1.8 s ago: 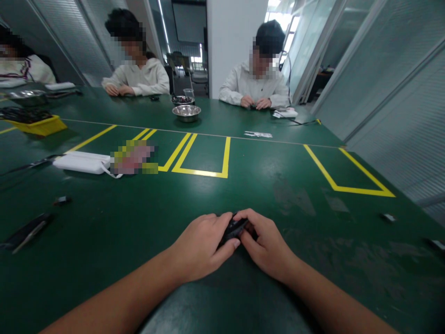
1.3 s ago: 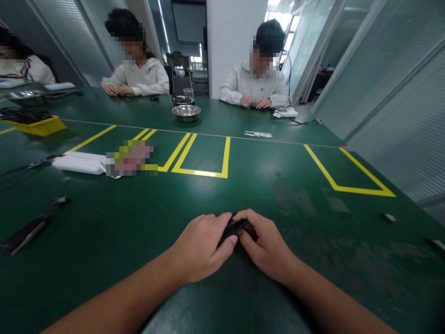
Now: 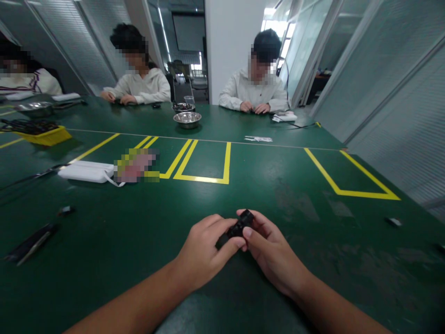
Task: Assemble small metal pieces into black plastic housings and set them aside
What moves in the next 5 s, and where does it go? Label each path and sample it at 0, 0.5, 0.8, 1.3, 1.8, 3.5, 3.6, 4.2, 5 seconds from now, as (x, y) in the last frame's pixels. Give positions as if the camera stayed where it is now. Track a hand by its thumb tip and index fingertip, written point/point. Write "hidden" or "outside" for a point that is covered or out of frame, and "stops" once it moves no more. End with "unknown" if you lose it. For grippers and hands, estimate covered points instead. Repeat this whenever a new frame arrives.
black plastic stapler housing: (237, 227) (243, 227) (250, 226) (251, 230) (244, 232) (234, 238) (235, 238) (233, 237) (231, 230)
small metal piece: (394, 223) (394, 223) (394, 223) (394, 223) (394, 223) hidden hidden (321, 203) (250, 221)
left hand: (242, 239)/(242, 226) (230, 233)/(230, 241) (236, 254)/(229, 263) (240, 264)/(230, 276) (244, 254)/(235, 249) (243, 253)/(243, 225) (244, 254)/(242, 225) (243, 251)/(242, 223) (241, 244)/(237, 219)
right hand: (243, 228)/(239, 213) (254, 216)/(241, 216) (256, 210)/(239, 212) (257, 210)/(239, 213) (254, 216)/(239, 213) unknown

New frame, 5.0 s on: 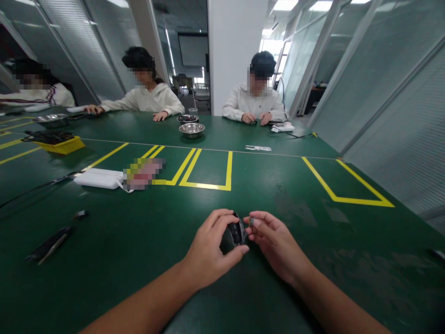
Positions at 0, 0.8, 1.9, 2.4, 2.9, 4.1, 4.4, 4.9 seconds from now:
black plastic stapler housing: (234, 233) (240, 233) (245, 241) (246, 235) (251, 229) stops
small metal piece: (251, 223) (250, 229) hidden hidden hidden (239, 227) (235, 225) (231, 225)
left hand: (242, 246)/(239, 222) (246, 250)/(242, 220) (256, 265)/(251, 230) (248, 252)/(246, 217) (237, 233)/(248, 228) (237, 236)/(246, 224) (237, 233)/(239, 224) (232, 230)/(237, 221)
right hand: (254, 219)/(252, 215) (253, 227)/(250, 220) (252, 232)/(243, 228) (253, 229)/(242, 223) (258, 222)/(246, 219) (260, 220)/(250, 216) (260, 220)/(248, 217) (258, 221)/(249, 207)

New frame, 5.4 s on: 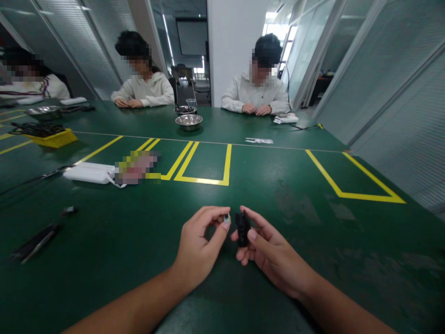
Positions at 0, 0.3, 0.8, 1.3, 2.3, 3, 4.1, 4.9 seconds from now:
black plastic stapler housing: (242, 231) (241, 234) (240, 239) (240, 239) (240, 241) (241, 239) stops
small metal piece: (227, 219) (232, 221) (238, 227) (238, 227) (239, 232) (240, 232) (239, 233) (242, 236)
left hand: (224, 222)/(231, 212) (229, 228)/(229, 221) (234, 233)/(235, 230) (234, 233)/(236, 231) (234, 237)/(236, 239) (235, 239)/(237, 242) (236, 239)/(236, 240) (238, 245)/(238, 248)
right hand: (248, 231)/(241, 209) (241, 245)/(236, 212) (241, 250)/(234, 213) (241, 251)/(234, 215) (238, 253)/(232, 219) (239, 251)/(231, 219) (238, 257)/(231, 218) (237, 252)/(231, 221)

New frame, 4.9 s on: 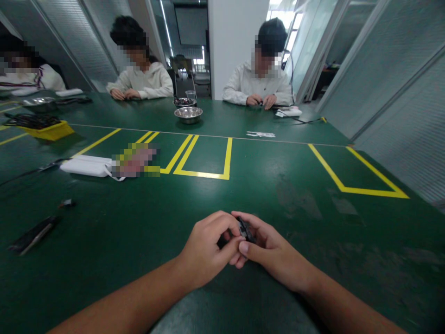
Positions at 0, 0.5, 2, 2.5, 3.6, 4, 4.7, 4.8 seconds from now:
left hand: (239, 238)/(238, 241) (239, 241)/(238, 242) (236, 233)/(237, 236) (233, 233)/(235, 236) (234, 230)/(235, 229) (233, 231)/(235, 232) (232, 229)/(236, 228) (232, 229)/(236, 228)
right hand: (237, 245)/(231, 215) (238, 245)/(230, 215) (243, 241)/(233, 210) (242, 245)/(233, 210) (240, 250)/(238, 209) stops

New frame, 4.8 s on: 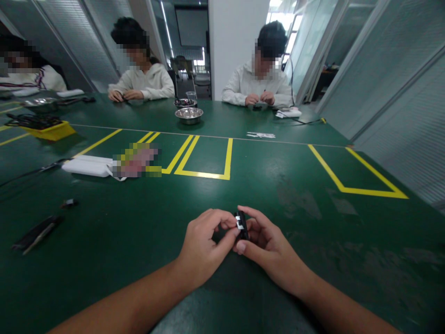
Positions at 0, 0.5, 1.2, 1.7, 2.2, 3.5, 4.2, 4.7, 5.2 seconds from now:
left hand: (233, 229)/(236, 227) (235, 231)/(239, 230) (234, 229)/(238, 221) (233, 228)/(237, 224) (234, 229)/(237, 226) (233, 226)/(240, 219) (231, 225)/(236, 220) (234, 220)/(243, 219) (241, 228)/(240, 210)

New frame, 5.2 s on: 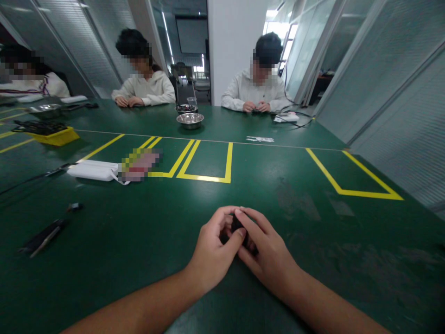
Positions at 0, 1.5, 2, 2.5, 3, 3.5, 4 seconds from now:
black plastic stapler housing: (238, 229) (101, 205) (99, 211) (94, 224) (92, 227) (90, 232) (90, 232)
left hand: (243, 229)/(242, 212) (117, 207)/(111, 197) (107, 211)/(102, 209) (104, 220)/(97, 220) (131, 211)/(124, 204) (219, 217)/(210, 226) (227, 231)/(219, 241)
right hand: (241, 241)/(235, 211) (241, 251)/(233, 241) (233, 268)/(224, 256) (230, 270)/(223, 259) (230, 271)/(221, 260) (235, 263)/(242, 272) (234, 265)/(244, 269)

